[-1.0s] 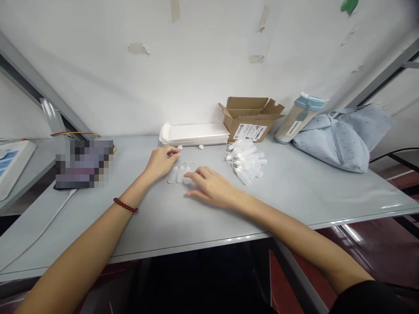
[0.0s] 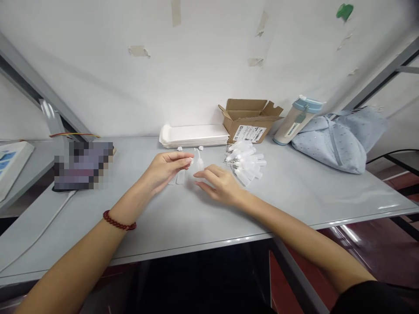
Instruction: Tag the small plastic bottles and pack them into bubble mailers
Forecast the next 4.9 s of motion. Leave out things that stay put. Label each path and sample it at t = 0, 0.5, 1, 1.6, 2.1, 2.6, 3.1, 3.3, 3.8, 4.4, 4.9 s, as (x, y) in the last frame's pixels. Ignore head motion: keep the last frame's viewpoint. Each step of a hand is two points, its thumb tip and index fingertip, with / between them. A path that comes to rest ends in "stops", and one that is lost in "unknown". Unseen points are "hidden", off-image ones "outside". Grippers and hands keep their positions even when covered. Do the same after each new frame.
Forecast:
small clear plastic bottle: (199, 167) (200, 174) (202, 174) (202, 174) (203, 174) (203, 173) (204, 172) (206, 166) stops
white bottle cap with string: (191, 160) (194, 167) (196, 169) (197, 170) (198, 170) (198, 171) (198, 170) (197, 165) stops
left hand: (193, 160)/(193, 156) (196, 168)/(196, 164) (197, 169)/(196, 163) (199, 169)/(199, 172) (199, 168)/(198, 173) (200, 169)/(200, 174) (201, 169)/(200, 177) (199, 163)/(195, 174) (202, 170)/(199, 172) (202, 169)/(198, 176) (202, 165)/(200, 177)
right hand: (198, 183)/(195, 179) (207, 186)/(207, 188) (202, 180)/(207, 178) (202, 179)/(209, 177) (203, 177)/(209, 177) (205, 174)/(209, 170) (207, 168)/(210, 166) (205, 169)/(209, 162) (208, 165)/(207, 164) stops

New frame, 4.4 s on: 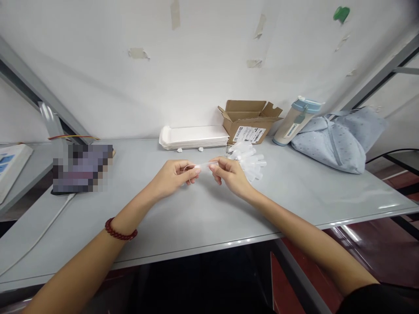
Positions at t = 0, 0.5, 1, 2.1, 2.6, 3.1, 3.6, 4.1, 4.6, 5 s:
small clear plastic bottle: (206, 166) (206, 166) (206, 169) (223, 164) (230, 164) hidden hidden hidden hidden hidden
small clear plastic bottle: (181, 182) (181, 182) (181, 182) (181, 182) (181, 182) (181, 182) (183, 176) (199, 171) (194, 167) (198, 170)
white bottle cap with string: (198, 167) (198, 167) (198, 169) (218, 162) hidden hidden hidden hidden hidden hidden
white bottle cap with string: (179, 150) (179, 150) (179, 150) hidden (167, 157) (173, 158) (177, 157) (184, 157) (189, 161) (193, 164)
left hand: (202, 170)/(198, 178) (202, 166)/(200, 179) (200, 172)/(201, 176) (177, 154)/(184, 153) (169, 158)/(173, 155) (174, 159)/(177, 155) (180, 159)/(180, 153) (187, 159)/(182, 152) (189, 158)/(190, 158) (193, 163)/(193, 162)
right hand: (209, 165)/(208, 168) (209, 164)/(209, 165) (209, 163)/(214, 175) (225, 166)/(225, 166) (230, 170)/(232, 169) (191, 197)/(186, 175) (185, 196)/(182, 180) (197, 180)/(195, 175) (200, 179)/(202, 175) (205, 174)/(208, 173)

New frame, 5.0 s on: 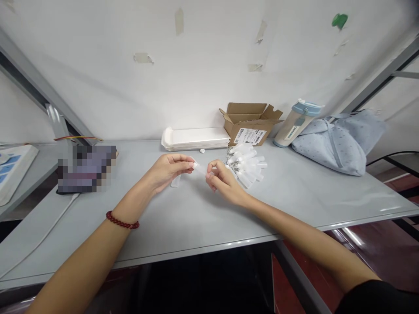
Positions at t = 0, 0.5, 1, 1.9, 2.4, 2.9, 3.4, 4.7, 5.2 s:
small clear plastic bottle: (202, 171) (203, 171) (204, 170) (206, 167) (211, 158) (208, 168) stops
white bottle cap with string: (195, 165) (195, 166) (197, 166) (199, 166) (203, 157) (199, 168) (201, 163) stops
left hand: (195, 164)/(195, 163) (197, 160)/(200, 164) (199, 165)/(196, 152) (201, 167)/(193, 142) (197, 158)/(196, 175) (202, 165)/(193, 179) (200, 163)/(202, 166) (194, 165)/(200, 163) (195, 165)/(200, 163)
right hand: (207, 175)/(210, 174) (209, 170)/(211, 170) (211, 167)/(213, 168) (209, 164)/(211, 162) (217, 158)/(216, 157) (210, 167)/(208, 164) (213, 160)/(212, 168) (213, 162)/(213, 162) (213, 162)/(213, 162)

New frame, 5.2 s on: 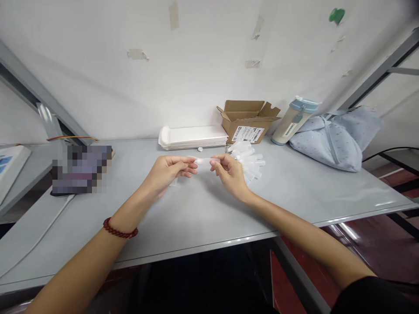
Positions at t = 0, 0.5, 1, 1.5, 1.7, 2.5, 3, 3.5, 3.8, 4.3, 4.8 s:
small clear plastic bottle: (206, 163) (207, 164) (206, 161) (205, 166) (207, 167) (206, 170) (205, 170) (207, 169) (221, 158) hidden hidden
small clear plastic bottle: (173, 183) (173, 183) (173, 183) (173, 183) (173, 183) (173, 183) (173, 183) (173, 183) (173, 183) (187, 169) (204, 172)
white bottle cap with string: (198, 161) (199, 163) (199, 160) (198, 165) (200, 167) (201, 170) (199, 170) (202, 169) (214, 156) hidden hidden
left hand: (192, 164)/(198, 161) (196, 168)/(200, 163) (192, 160)/(195, 161) (201, 165)/(198, 174) (205, 168)/(201, 176) (206, 168)/(201, 183) (204, 169)/(199, 183) (202, 169)/(199, 175) (176, 163)/(173, 160) (191, 170)/(191, 163) (205, 171)/(200, 163)
right hand: (211, 160)/(211, 161) (211, 162)/(212, 162) (212, 160)/(212, 161) (209, 163)/(209, 165) (212, 161)/(211, 167) (208, 165)/(207, 166) (206, 168)/(203, 175) (207, 165)/(207, 175) (219, 158)/(219, 155) (213, 166)/(212, 162) (203, 178)/(195, 166)

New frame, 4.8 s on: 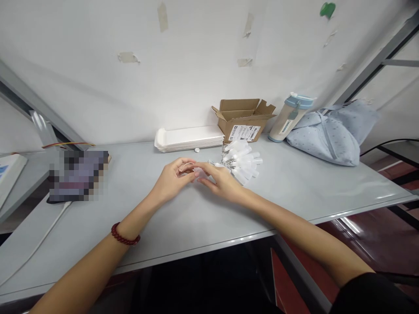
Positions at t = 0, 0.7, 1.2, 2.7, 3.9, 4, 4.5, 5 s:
small clear plastic bottle: (198, 174) (200, 165) (204, 165) (201, 169) stops
white bottle cap with string: (197, 150) (197, 150) (197, 150) (192, 166) (194, 168) (195, 168) (194, 167) (195, 164)
left hand: (201, 172)/(196, 164) (193, 162)/(193, 157) (197, 155)/(199, 149) (198, 165)/(198, 168) (199, 167)/(198, 174) (199, 168)/(197, 174) (199, 168)/(202, 168) (198, 164)/(200, 169)
right hand: (200, 179)/(191, 168) (203, 172)/(197, 157) (203, 174)/(198, 159) (205, 173)/(197, 163) (205, 177)/(198, 167) (204, 176)/(198, 167) (203, 176)/(199, 163) (203, 173)/(201, 161)

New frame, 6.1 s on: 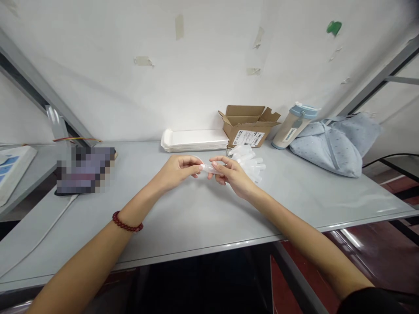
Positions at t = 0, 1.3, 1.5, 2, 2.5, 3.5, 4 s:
left hand: (206, 167)/(205, 170) (207, 160)/(207, 173) (206, 160)/(206, 173) (206, 168)/(207, 172) (207, 161)/(208, 173) (206, 168)/(203, 177) (191, 167)/(192, 161)
right hand: (212, 163)/(210, 162) (216, 160)/(215, 160) (215, 162)/(213, 159) (217, 158)/(218, 166) (215, 164)/(214, 160) (208, 170)/(209, 166) (211, 169)/(207, 165)

